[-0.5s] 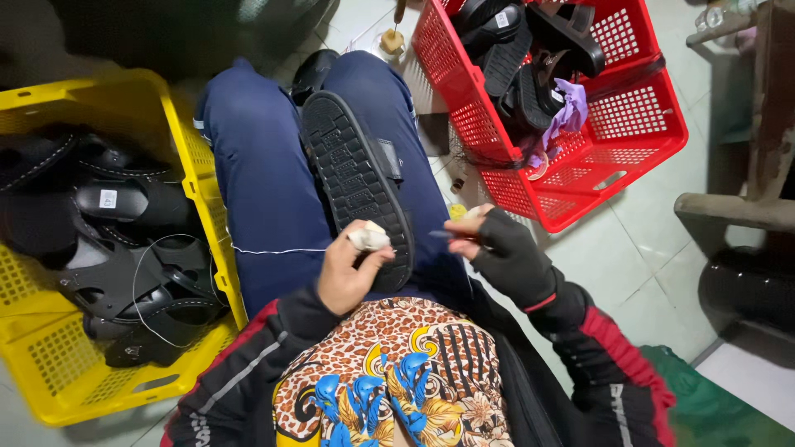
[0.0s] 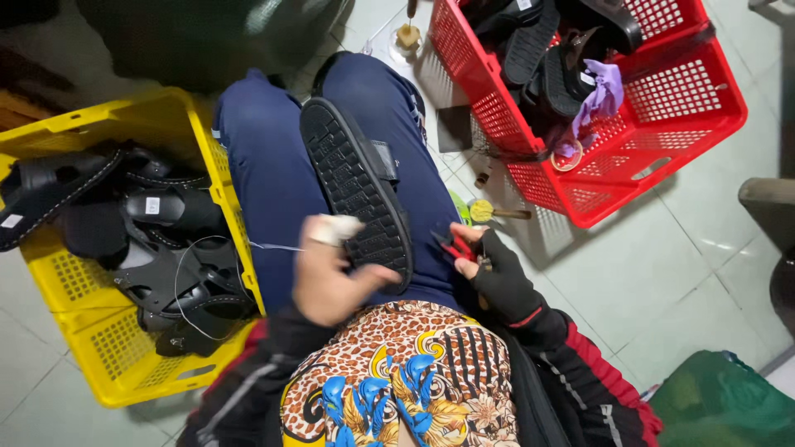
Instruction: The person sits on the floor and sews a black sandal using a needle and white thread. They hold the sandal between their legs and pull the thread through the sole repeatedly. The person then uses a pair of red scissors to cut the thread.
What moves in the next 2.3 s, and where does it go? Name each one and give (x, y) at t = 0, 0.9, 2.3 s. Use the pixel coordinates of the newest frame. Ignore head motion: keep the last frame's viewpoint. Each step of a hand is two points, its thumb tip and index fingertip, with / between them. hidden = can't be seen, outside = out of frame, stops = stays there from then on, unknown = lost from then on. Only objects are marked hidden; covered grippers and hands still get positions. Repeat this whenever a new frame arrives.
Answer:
red scissors: (457, 248) (466, 163) (424, 184)
white thread: (236, 242) (253, 220) (229, 245)
left hand: (400, 273)/(360, 222) (376, 289)/(331, 222) (378, 283)/(349, 220)
right hand: (454, 258)/(458, 220) (466, 159)/(479, 149) (404, 284)/(380, 252)

